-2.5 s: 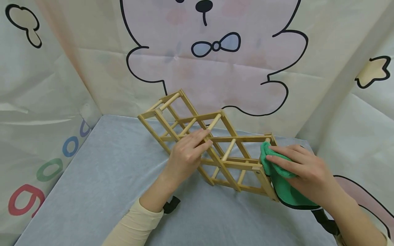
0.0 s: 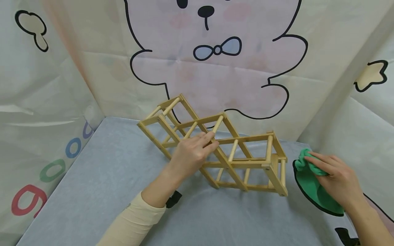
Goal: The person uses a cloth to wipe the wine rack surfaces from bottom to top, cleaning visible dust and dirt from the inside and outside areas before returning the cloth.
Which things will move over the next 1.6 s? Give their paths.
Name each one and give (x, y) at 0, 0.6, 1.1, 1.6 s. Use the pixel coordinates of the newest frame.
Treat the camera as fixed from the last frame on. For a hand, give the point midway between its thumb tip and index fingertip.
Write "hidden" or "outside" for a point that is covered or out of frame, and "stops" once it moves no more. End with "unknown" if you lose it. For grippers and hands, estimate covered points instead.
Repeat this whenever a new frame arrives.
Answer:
left hand: (219, 143) (225, 142) (228, 145) unknown

